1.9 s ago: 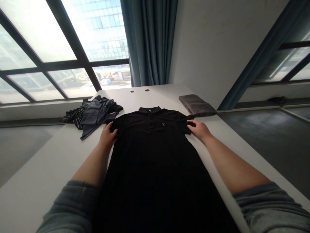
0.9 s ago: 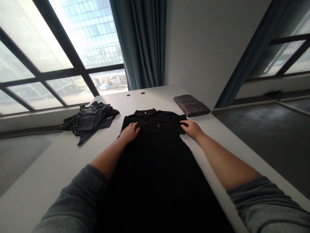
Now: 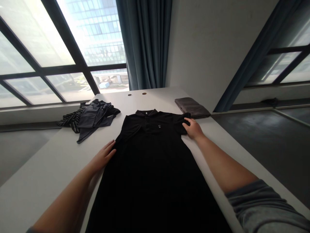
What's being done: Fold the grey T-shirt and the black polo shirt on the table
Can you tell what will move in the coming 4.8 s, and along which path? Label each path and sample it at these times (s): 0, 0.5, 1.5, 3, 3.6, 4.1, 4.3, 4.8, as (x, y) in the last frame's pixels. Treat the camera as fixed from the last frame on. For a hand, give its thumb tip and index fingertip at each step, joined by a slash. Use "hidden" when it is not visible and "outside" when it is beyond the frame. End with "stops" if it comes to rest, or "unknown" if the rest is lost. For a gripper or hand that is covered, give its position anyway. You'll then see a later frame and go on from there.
black polo shirt: (153, 165) (151, 165) (150, 168) (144, 165) stops
left hand: (116, 149)/(116, 141) (114, 154)/(115, 145) (118, 156)/(118, 145) (121, 140)/(122, 137) (113, 138)/(113, 138) (115, 138)/(116, 135) (113, 138)/(114, 136) (125, 141)/(123, 134)
right hand: (183, 123)/(184, 118) (160, 136)/(156, 127) (156, 140)/(155, 130) (131, 120)/(133, 119) (125, 117)/(127, 118) (123, 118)/(121, 117) (125, 118)/(123, 118) (122, 119)/(124, 116)

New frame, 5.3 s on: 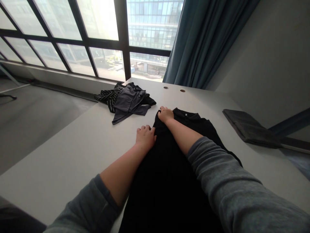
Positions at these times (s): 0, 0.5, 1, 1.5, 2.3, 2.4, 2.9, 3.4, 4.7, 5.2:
left hand: (156, 136)/(154, 131) (152, 135)/(157, 132) (154, 133)/(157, 132) (159, 134)/(159, 133) (156, 136)/(156, 135) (153, 135)/(155, 135) (159, 139)/(163, 138) (164, 143)/(163, 133) (216, 132)/(211, 125) (215, 127)/(207, 120)
right hand: (159, 112)/(161, 109) (166, 122)/(168, 123) (170, 117)/(170, 119) (174, 126)/(175, 126) (159, 118)/(162, 113) (159, 118)/(162, 112) unknown

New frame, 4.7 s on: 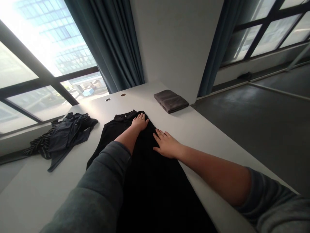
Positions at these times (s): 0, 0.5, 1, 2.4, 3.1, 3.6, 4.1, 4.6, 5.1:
black polo shirt: (148, 168) (148, 168) (148, 168) (148, 168) (148, 168) (138, 170) (134, 178) (137, 181) (137, 181)
left hand: (148, 120)/(146, 115) (148, 116)/(143, 112) (142, 127)/(138, 121) (118, 198)/(120, 179) outside outside outside (98, 216)/(104, 206) (118, 175)/(116, 161)
right hand: (153, 148)/(153, 134) (152, 151)/(154, 135) (151, 151)/(153, 135) (150, 174)/(147, 158) outside/(183, 220) outside outside (158, 196)/(153, 178) (136, 170)/(138, 153)

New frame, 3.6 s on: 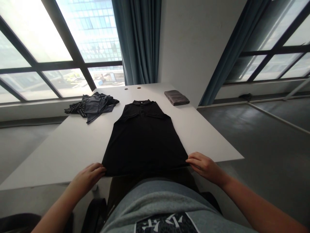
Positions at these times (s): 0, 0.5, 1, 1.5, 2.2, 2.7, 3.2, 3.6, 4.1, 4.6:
left hand: (104, 173)/(106, 172) (99, 174)/(99, 175) (127, 142)/(127, 142) (134, 133)/(132, 126) (133, 120)/(129, 116) (134, 110)/(130, 108) (134, 108)/(129, 105) (136, 109)/(133, 107) (126, 142)/(129, 133) (122, 154)/(125, 144)
right hand: (190, 162)/(185, 163) (190, 165)/(185, 166) (162, 139)/(159, 133) (147, 131)/(148, 124) (154, 114)/(155, 109) (151, 110)/(154, 105) (150, 107)/(153, 103) (151, 105)/(153, 101) (166, 141)/(160, 131) (169, 147)/(164, 137)

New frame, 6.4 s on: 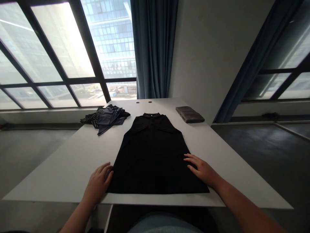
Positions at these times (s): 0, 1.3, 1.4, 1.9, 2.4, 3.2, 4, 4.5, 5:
black polo shirt: (155, 153) (155, 153) (155, 153) (150, 157) (150, 158) (151, 159) (159, 160) (164, 160) (164, 159)
left hand: (112, 172)/(113, 168) (110, 177)/(110, 182) (110, 177)/(110, 182) (110, 177)/(109, 182) (110, 177)/(109, 182) (110, 178)/(110, 182) (119, 173)/(121, 171) (140, 186)/(145, 180) (141, 183)/(148, 175)
right hand: (188, 165)/(183, 161) (157, 140)/(155, 140) (150, 138)/(149, 138) (133, 129)/(132, 130) (132, 131)/(128, 132) (133, 129)/(130, 130) (141, 124)/(138, 125) (150, 126)/(148, 128) (152, 129)/(149, 130)

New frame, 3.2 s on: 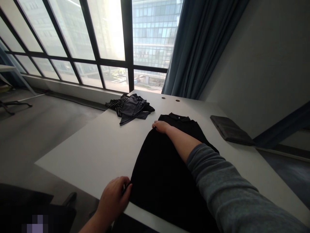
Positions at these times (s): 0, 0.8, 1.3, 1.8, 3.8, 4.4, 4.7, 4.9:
black polo shirt: (170, 168) (184, 177) (190, 177) (191, 176) (180, 165) (179, 162) stops
left hand: (129, 183)/(128, 187) (146, 190)/(149, 189) (164, 210)/(172, 206) (165, 204)/(174, 197) (174, 145)/(173, 136) (174, 146)/(172, 136) unknown
right hand: (157, 128)/(153, 128) (168, 125)/(165, 125) (178, 130)/(174, 131) (179, 134)/(175, 134) (178, 118)/(179, 119) (169, 116)/(171, 115) (171, 114)/(171, 114) (171, 113)/(172, 114)

